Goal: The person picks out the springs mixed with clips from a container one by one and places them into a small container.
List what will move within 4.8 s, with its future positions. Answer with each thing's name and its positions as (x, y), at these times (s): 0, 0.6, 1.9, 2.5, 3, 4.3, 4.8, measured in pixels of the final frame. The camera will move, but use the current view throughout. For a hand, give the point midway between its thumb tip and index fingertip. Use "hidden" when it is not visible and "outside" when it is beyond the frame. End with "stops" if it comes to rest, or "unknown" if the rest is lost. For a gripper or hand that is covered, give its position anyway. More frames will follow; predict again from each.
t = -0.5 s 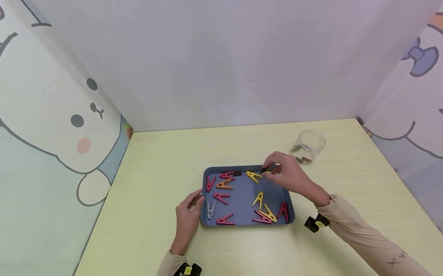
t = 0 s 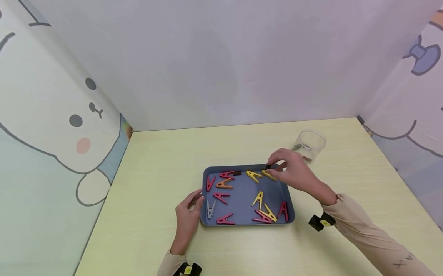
small dark spring: (267, 167) (274, 164) (286, 155) (290, 151) (295, 147) (308, 140) (311, 139)
right hand: (270, 171) (276, 167) (289, 158) (294, 154) (298, 150) (311, 142) (314, 140)

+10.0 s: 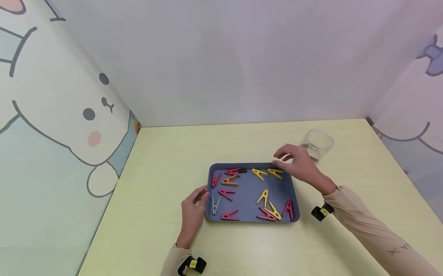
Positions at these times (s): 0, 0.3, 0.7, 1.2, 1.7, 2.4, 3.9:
right hand: (275, 162) (272, 163) (267, 166) (261, 168) (255, 171) (248, 172) (245, 177)

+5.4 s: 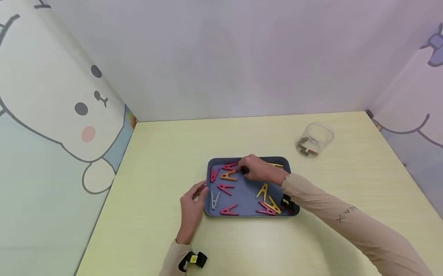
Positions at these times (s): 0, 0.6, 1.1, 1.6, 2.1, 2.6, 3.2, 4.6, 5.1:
small dark brown spring: (244, 169) (246, 170) (253, 166) (263, 160) (272, 155) (283, 149) (297, 142) (312, 132) (317, 129)
right hand: (241, 175) (243, 175) (254, 171) (265, 166) (275, 160) (287, 154) (301, 147) (317, 136) (321, 134)

